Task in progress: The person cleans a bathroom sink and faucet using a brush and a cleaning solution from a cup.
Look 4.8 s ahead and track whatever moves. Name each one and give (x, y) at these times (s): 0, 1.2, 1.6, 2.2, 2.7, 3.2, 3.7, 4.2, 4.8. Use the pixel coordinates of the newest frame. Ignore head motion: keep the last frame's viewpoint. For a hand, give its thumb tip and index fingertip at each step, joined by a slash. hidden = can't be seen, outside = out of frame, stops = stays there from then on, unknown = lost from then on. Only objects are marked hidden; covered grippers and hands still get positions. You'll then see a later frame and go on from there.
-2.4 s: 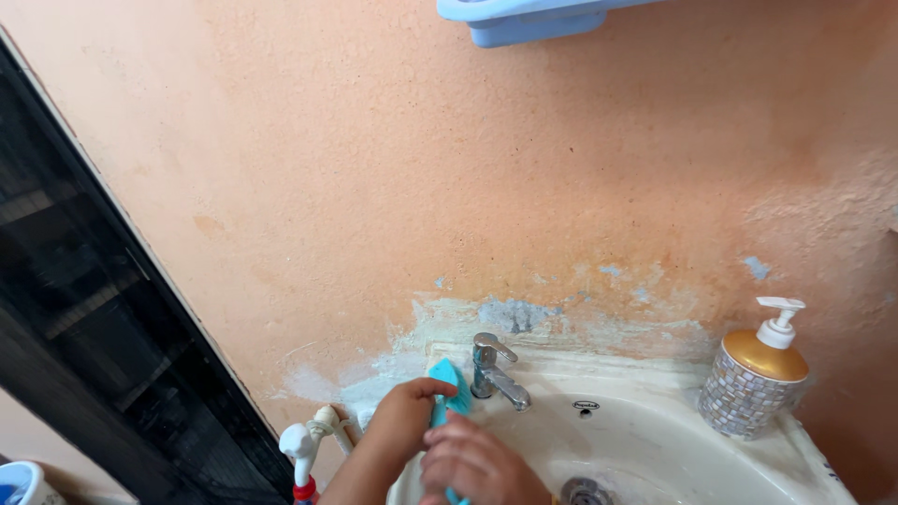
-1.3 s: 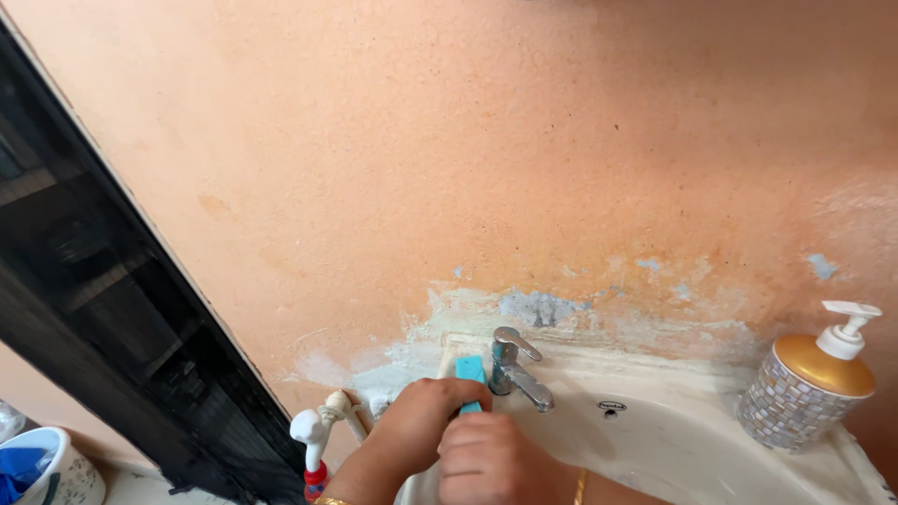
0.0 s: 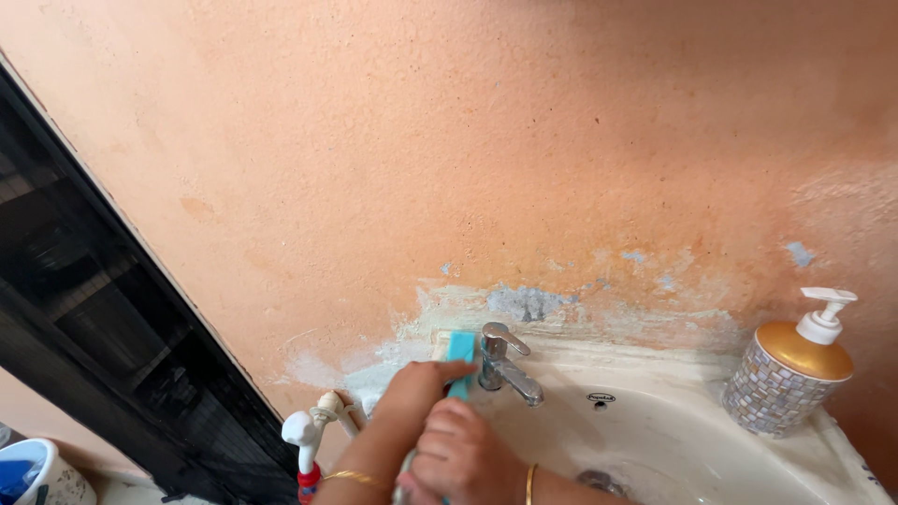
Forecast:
turquoise scrub brush: (460, 382) (464, 370) (462, 382) (461, 383) (457, 386) (470, 384) (473, 386) (474, 385) (482, 384)
left hand: (453, 400)/(476, 379) (457, 390)/(475, 367) (452, 401)/(469, 382) (456, 389)/(472, 373) (451, 387)/(470, 371) (457, 393)/(474, 378) (459, 395)/(464, 387) (458, 396)/(465, 384) (477, 397)/(475, 372)
right hand: (397, 483)/(432, 479) (416, 450)/(449, 454) (431, 476)/(441, 464) (432, 483)/(449, 474) (442, 490)/(450, 481) (449, 489)/(469, 483) (461, 495)/(482, 485) (474, 495)/(486, 489) (533, 457)/(521, 393)

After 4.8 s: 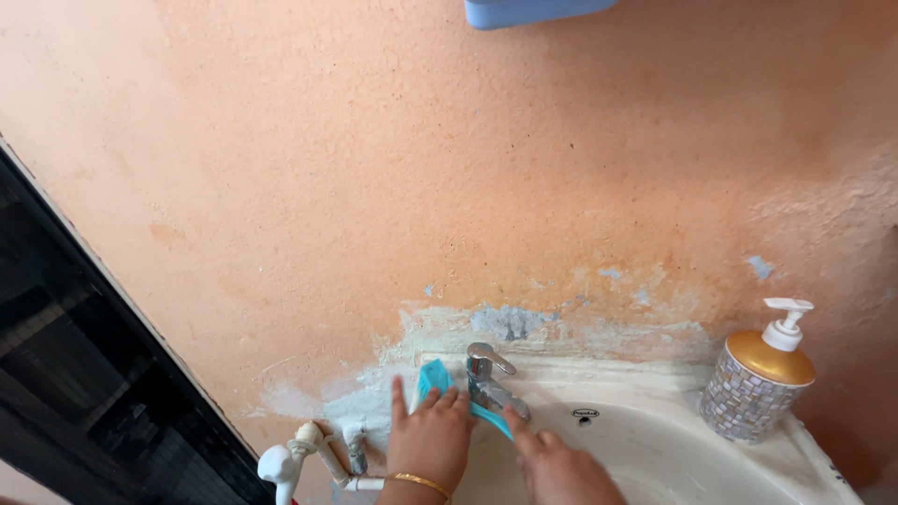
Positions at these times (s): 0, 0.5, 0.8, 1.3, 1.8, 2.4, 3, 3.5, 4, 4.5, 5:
turquoise scrub brush: (470, 404) (472, 395) (474, 390) (482, 408) (469, 455) (468, 458) (453, 493) outside outside outside (612, 414)
left hand: (466, 418)/(462, 392) (405, 438)/(414, 436) (408, 440)/(415, 442) (408, 434)/(411, 429) (401, 432)/(403, 438) (399, 432)/(403, 436) (386, 449)/(390, 452) (388, 453)/(385, 452) (392, 453)/(379, 454) (383, 450)/(370, 451) (406, 447)/(389, 428)
right hand: (523, 475)/(508, 411) (513, 429)/(493, 394) (515, 429)/(497, 403) (537, 449)/(521, 416) (531, 486)/(514, 449) (538, 492)/(519, 452) (521, 504)/(499, 468) outside outside outside (652, 448)/(628, 414)

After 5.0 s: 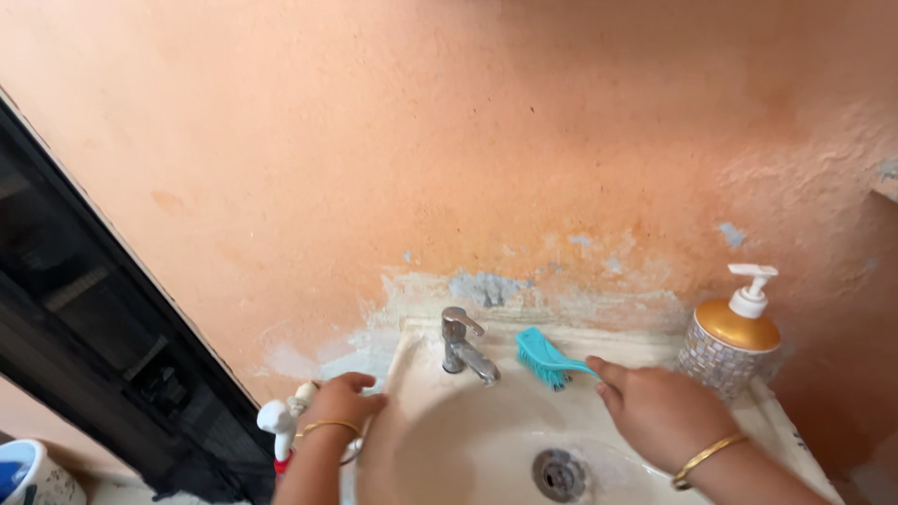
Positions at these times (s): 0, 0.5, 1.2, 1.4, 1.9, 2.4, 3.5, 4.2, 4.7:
turquoise scrub brush: (564, 363) (519, 372) (562, 350) (555, 331) (540, 439) (523, 428) stops
left hand: (383, 399)/(369, 382) (454, 336)/(439, 315) (463, 324)/(459, 306) (466, 324)/(460, 304) (471, 309)/(453, 317) (466, 294)/(442, 296) (502, 396)/(509, 405) (477, 384)/(494, 385) (462, 377)/(478, 384)
right hand: (601, 395)/(585, 366) (583, 413)/(569, 374) (630, 401)/(621, 366) (616, 379)/(616, 354) (628, 447)/(614, 416) (530, 349)/(516, 359) (448, 323)/(443, 318) (533, 354)/(522, 361) (463, 367)/(478, 356)

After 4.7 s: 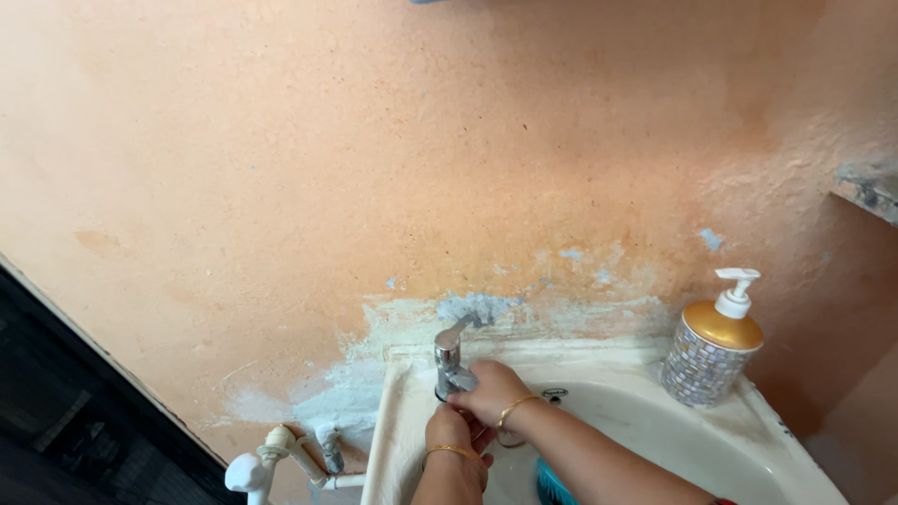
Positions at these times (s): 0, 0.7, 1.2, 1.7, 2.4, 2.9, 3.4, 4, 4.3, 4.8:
white patterned cup: hidden hidden outside outside outside (499, 459) (479, 469) (465, 463) (467, 460) (484, 454)
chrome faucet lever: (456, 331) (443, 345) (454, 342) stops
left hand: (454, 405)/(471, 411) (477, 397)/(489, 400) (468, 376)/(486, 381) (588, 384)/(566, 398) (580, 393)/(580, 404) (466, 423)/(485, 446) (454, 431)/(469, 434) (443, 414)/(464, 428) stops
right hand: (457, 396)/(471, 382) (424, 358)/(426, 333) (485, 336)/(506, 320) outside outside outside (484, 494)/(465, 478) (484, 493)/(477, 485) (484, 479)/(481, 477) (470, 363)/(467, 354)

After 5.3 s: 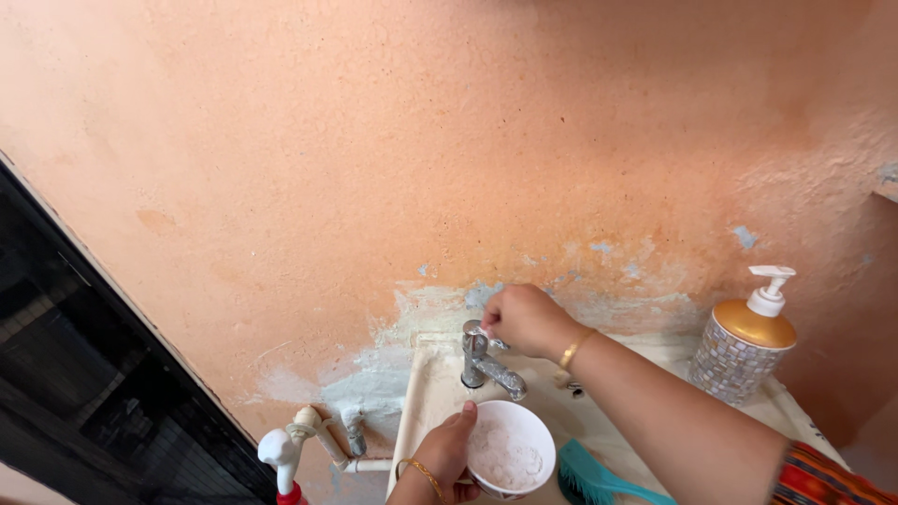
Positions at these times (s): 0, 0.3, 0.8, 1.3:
right hand: (491, 330)/(489, 327) (485, 334)/(481, 331) (491, 359)/(471, 335) (501, 353)/(480, 329)

